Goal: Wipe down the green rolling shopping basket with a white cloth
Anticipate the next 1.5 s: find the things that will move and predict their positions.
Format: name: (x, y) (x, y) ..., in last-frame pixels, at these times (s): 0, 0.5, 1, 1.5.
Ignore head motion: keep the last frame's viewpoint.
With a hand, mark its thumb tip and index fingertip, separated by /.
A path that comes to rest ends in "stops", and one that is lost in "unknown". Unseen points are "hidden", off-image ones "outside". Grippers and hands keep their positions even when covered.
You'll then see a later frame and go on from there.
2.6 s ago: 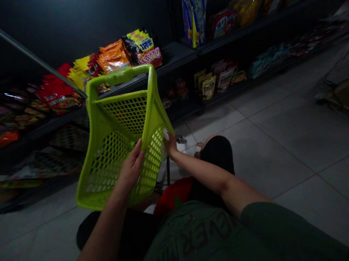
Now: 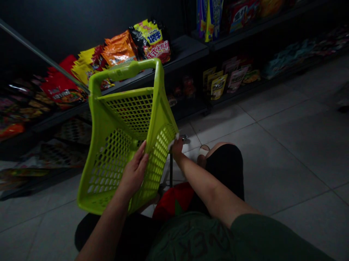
green rolling shopping basket: (128, 139) (124, 145) (123, 144) (121, 144)
white cloth: (177, 138) (168, 148) (168, 145) (164, 154)
right hand: (176, 141)/(174, 139) (167, 152)/(168, 146) (167, 148)/(167, 143) (162, 158)/(161, 154)

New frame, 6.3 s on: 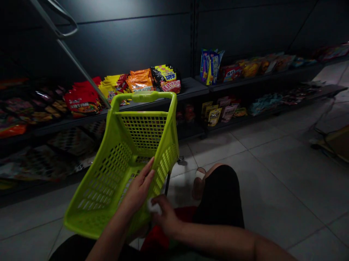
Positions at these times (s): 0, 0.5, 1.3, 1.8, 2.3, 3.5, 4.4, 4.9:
green rolling shopping basket: (131, 159) (134, 158) (134, 158) (135, 158) (136, 156) stops
white cloth: (154, 207) (166, 174) (152, 216) (154, 206) (143, 221) (161, 166) (153, 209) (178, 159)
right hand: (156, 205)/(155, 196) (164, 183)/(166, 175) (149, 224)/(148, 212) (161, 202)/(154, 200) (149, 223)/(145, 215) (160, 173)/(159, 167) (155, 217)/(152, 215) (177, 163)/(178, 157)

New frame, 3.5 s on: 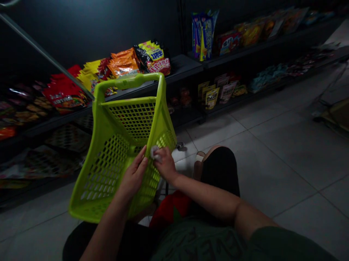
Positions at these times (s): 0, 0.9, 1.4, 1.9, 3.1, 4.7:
green rolling shopping basket: (127, 147) (127, 145) (126, 144) (121, 151) (119, 151) (103, 152)
white cloth: (155, 154) (154, 193) (175, 146) (172, 156) (132, 161) (163, 158)
left hand: (147, 158)/(146, 147) (146, 159)/(145, 148) (147, 158)/(146, 147) (146, 161)/(145, 149) (110, 182)/(117, 171) (126, 149)/(138, 147)
right hand: (155, 161)/(153, 155) (156, 200)/(153, 198) (175, 149)/(175, 144) (170, 154)/(170, 150) (136, 165)/(128, 166) (159, 163)/(157, 164)

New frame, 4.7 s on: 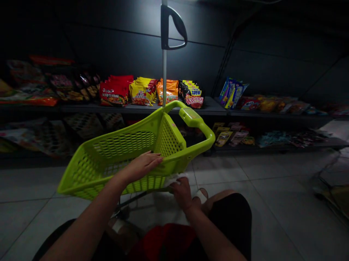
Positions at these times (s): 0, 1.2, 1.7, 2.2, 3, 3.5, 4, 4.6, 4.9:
green rolling shopping basket: (139, 154) (148, 155) (149, 153) (148, 153) (146, 150) (151, 153) (158, 154) (162, 155) (161, 157)
white cloth: (178, 180) (173, 184) (154, 196) (180, 187) (178, 175) (180, 171) (183, 164) (197, 177) (212, 170)
left hand: (161, 160)/(164, 160) (167, 161)/(171, 153) (169, 161)/(172, 153) (167, 161)/(171, 154) (158, 162)/(163, 156) (143, 159)/(146, 166) (144, 160)/(146, 169) (146, 165)/(152, 168) (158, 173)/(157, 183)
right hand: (172, 184)/(170, 183) (172, 188)/(169, 189) (156, 197)/(155, 199) (183, 180)/(182, 177) (176, 173)/(183, 159) unknown

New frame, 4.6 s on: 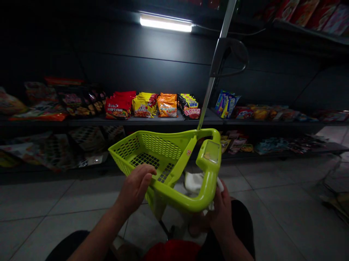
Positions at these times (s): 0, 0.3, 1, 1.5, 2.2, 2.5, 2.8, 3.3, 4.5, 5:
green rolling shopping basket: (164, 164) (163, 166) (153, 165) (152, 166) (150, 166) (151, 167) (150, 168) (150, 168) (157, 166) (156, 167)
white cloth: (196, 183) (209, 176) (185, 145) (194, 138) (190, 142) (186, 143) (190, 143) (197, 139) (172, 200) (166, 210)
left hand: (150, 173)/(155, 176) (161, 180)/(160, 191) (147, 177)/(148, 187) (139, 180)/(142, 191) (131, 181)/(134, 192) (124, 181)/(129, 193) (123, 182)/(128, 194) (121, 182)/(126, 195) (131, 178)/(135, 191) (126, 179)/(129, 194)
right hand: (211, 189)/(212, 184) (211, 180)/(207, 176) (170, 165)/(167, 165) (188, 139)/(184, 138) (181, 138)/(180, 141) (185, 142)/(179, 142) (182, 156)/(173, 162) (196, 137)/(198, 144) (188, 200)/(186, 185) (176, 186)/(154, 203)

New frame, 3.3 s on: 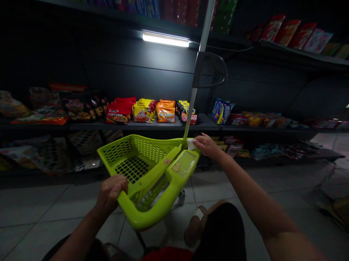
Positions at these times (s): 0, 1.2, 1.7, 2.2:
green rolling shopping basket: (147, 170) (154, 169) (153, 170) (152, 172)
white cloth: (192, 144) (167, 201) (160, 209) (189, 194)
left hand: (120, 183)/(123, 197) (129, 180)/(132, 193) (124, 181)/(127, 195) (121, 182)/(124, 197)
right hand: (191, 142)/(193, 148) (181, 201)/(180, 187) (170, 187)/(149, 203) (196, 169)/(183, 168)

